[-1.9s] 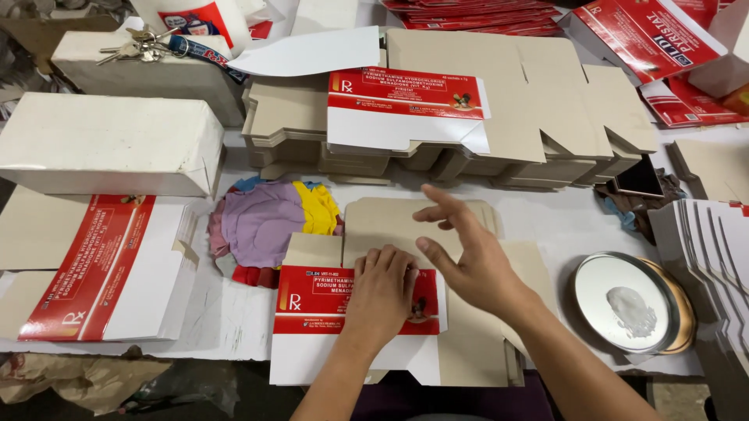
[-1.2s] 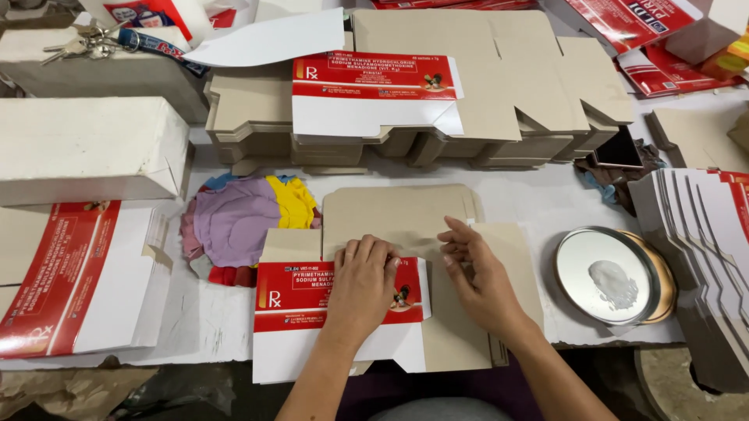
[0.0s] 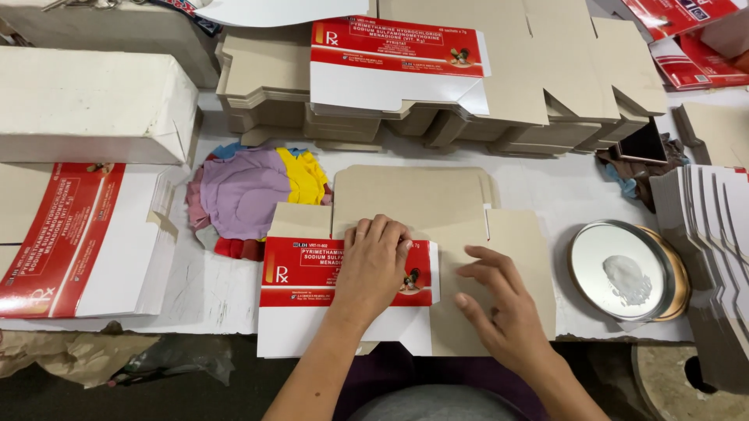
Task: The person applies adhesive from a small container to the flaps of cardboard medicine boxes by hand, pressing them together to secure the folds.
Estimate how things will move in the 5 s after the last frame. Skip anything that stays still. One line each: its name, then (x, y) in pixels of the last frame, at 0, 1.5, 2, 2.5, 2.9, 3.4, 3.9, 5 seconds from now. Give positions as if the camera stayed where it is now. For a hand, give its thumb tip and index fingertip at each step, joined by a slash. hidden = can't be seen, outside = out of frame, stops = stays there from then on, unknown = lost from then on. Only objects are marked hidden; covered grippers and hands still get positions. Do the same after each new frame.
red and white medicine carton: (404, 267) (388, 265) stops
left hand: (408, 244)/(405, 239) (413, 248)/(407, 239) (436, 272)/(425, 227) (443, 322)/(427, 270) (442, 334)/(425, 287) (430, 297)/(407, 301) (416, 273)/(406, 235) (306, 265)/(279, 238)
right hand: (457, 298)/(458, 272) (435, 269)/(436, 227) (443, 266)/(440, 225) (443, 264)/(440, 222) (444, 263)/(441, 221) (445, 265)/(442, 222) (441, 266)/(441, 223) (442, 271)/(455, 224)

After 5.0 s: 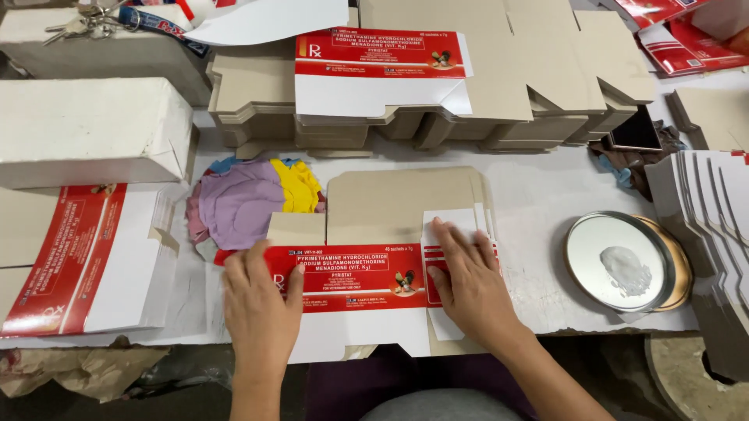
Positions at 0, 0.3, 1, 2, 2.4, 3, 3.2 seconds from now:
red and white medicine carton: (377, 269) (399, 275) (404, 280) (431, 264) (405, 264) (393, 265) (394, 266)
purple and yellow cloth rag: (254, 206) (254, 206) (260, 227) (314, 220) (311, 186) (302, 186) (302, 186)
left hand: (301, 270)/(274, 245) (326, 280)/(283, 252) (304, 287)/(263, 246) (325, 289)/(319, 265) (320, 262)/(287, 233) (353, 260)/(334, 230) (351, 256)/(331, 236)
right hand: (437, 270)/(445, 222) (474, 274)/(519, 217) (510, 273)/(553, 214) (527, 277)/(597, 213) (486, 272)/(529, 205) (468, 280)/(463, 226) (468, 279)/(457, 229)

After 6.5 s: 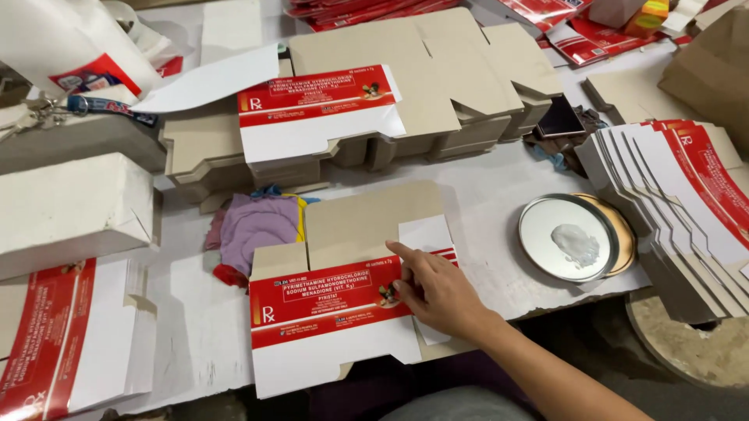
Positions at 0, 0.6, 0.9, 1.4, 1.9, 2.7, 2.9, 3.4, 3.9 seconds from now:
right hand: (399, 287)/(391, 244) (397, 287)/(389, 243) (400, 287)/(396, 238) (382, 372)/(385, 309) (375, 352)/(378, 276) (389, 345)/(379, 268) (410, 298)/(406, 239) (388, 301)/(398, 238) (384, 337)/(391, 239)

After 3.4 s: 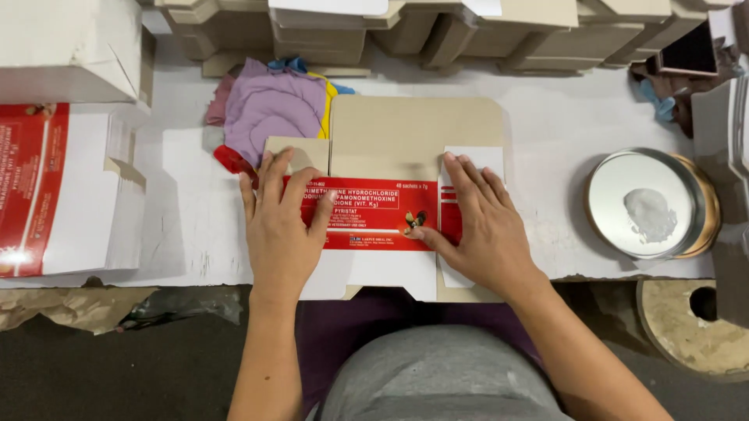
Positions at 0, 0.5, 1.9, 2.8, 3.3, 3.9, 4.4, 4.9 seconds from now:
red and white medicine carton: (384, 201) (388, 198) (389, 198) (382, 213) (384, 212) (391, 209) (388, 212) (356, 261)
red and white medicine carton: outside outside outside outside outside outside outside (429, 127)
left hand: (332, 194)/(315, 176) (351, 200)/(321, 175) (353, 201)/(323, 175) (372, 216)/(354, 165) (454, 287)/(440, 232) (456, 250)/(448, 193) (457, 250)/(449, 192) (450, 248)/(440, 191)
right hand: (422, 227)/(453, 157) (409, 265)/(444, 157) (413, 267)/(435, 149) (447, 221)/(463, 164) (464, 216)/(468, 165) (477, 128)/(509, 38) (510, 30)/outside (486, 209)/(478, 184)

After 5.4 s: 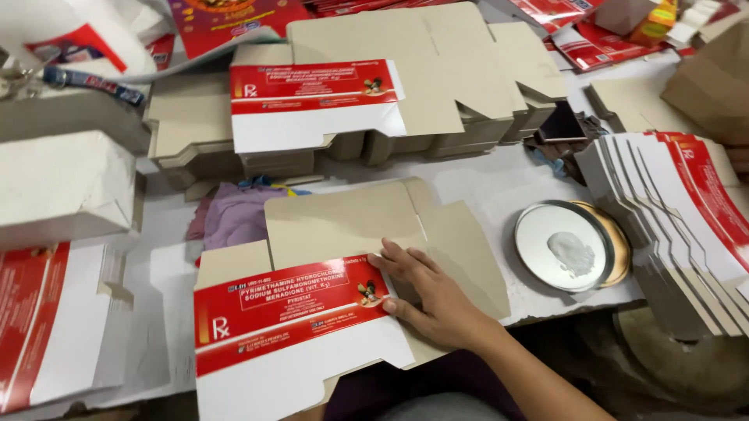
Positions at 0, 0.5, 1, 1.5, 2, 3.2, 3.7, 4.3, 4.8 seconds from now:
left hand: (288, 285)/(273, 246) (262, 287)/(248, 271) (292, 283)/(271, 281) (319, 286)/(311, 266) (366, 270)/(348, 266) (368, 271)/(354, 261) (368, 274)/(363, 262) stops
right hand: (384, 304)/(384, 241) (373, 313)/(377, 245) (373, 337)/(382, 241) (369, 343)/(379, 244) (492, 286)/(521, 237) (508, 285)/(530, 260) (402, 291)/(384, 268) (402, 291)/(379, 266) (404, 292)/(378, 267)

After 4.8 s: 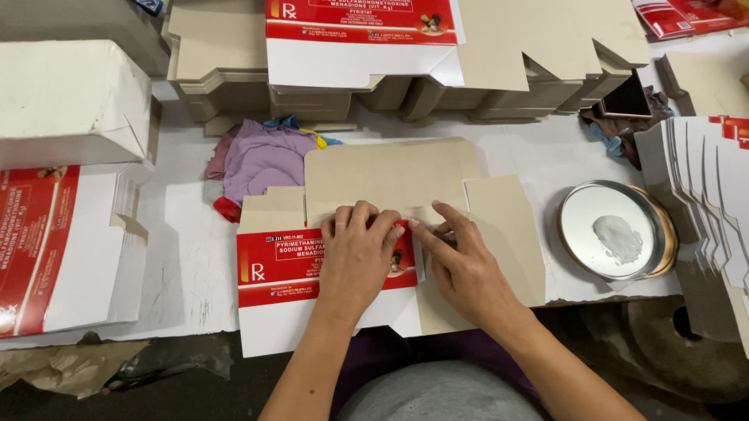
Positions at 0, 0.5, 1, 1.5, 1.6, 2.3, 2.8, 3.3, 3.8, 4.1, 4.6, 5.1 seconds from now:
right hand: (438, 254)/(415, 225) (461, 307)/(428, 284) unknown

